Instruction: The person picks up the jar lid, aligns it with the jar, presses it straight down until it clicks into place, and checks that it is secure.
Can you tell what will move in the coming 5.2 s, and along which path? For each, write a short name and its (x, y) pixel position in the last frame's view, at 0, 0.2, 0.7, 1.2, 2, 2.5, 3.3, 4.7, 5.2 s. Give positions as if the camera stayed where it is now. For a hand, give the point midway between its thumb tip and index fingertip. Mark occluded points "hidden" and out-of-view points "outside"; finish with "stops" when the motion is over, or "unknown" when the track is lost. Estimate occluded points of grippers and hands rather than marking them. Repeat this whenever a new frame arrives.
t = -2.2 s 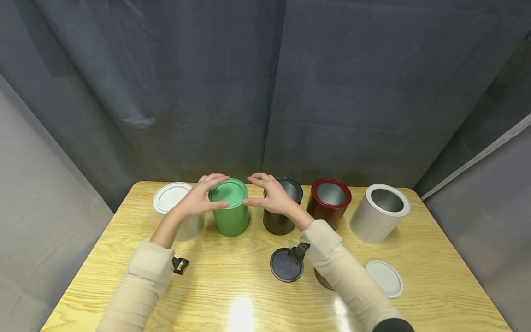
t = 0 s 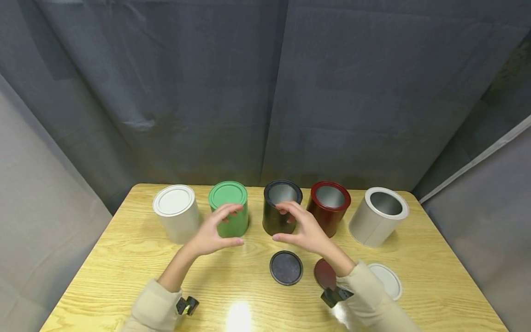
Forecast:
left hand: (251, 223) (255, 225) (261, 233) (267, 243) (275, 250) (277, 254) (281, 258) (285, 261) (286, 261)
right hand: (281, 221) (284, 224) (292, 234) (299, 241) (306, 254) (306, 258) (304, 262) stops

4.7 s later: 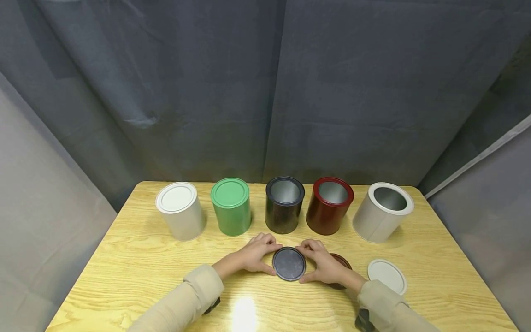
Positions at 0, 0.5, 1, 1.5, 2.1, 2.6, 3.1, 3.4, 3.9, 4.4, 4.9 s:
black round lid: (289, 264) (290, 264) (289, 263) (290, 262) (290, 259) (291, 255) (292, 251) (292, 248) (292, 243) (293, 237) (292, 230)
left hand: (288, 257) (289, 257) (288, 257) (288, 256) (288, 252) (288, 249) (289, 245) (289, 242) (289, 237) (288, 231) (286, 225)
right hand: (303, 260) (303, 260) (303, 260) (304, 259) (305, 256) (306, 253) (307, 249) (308, 246) (309, 241) (308, 236) (309, 229)

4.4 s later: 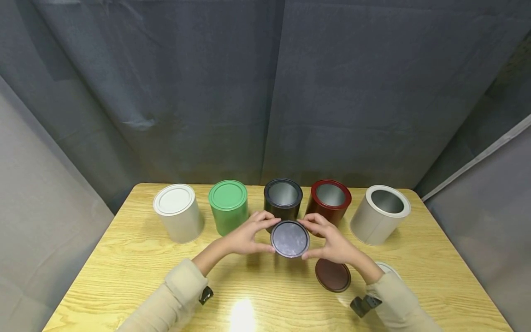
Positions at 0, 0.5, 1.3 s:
black round lid: (290, 239) (290, 232) (290, 214)
left hand: (286, 233) (284, 227) (283, 211)
right hand: (306, 238) (306, 231) (306, 214)

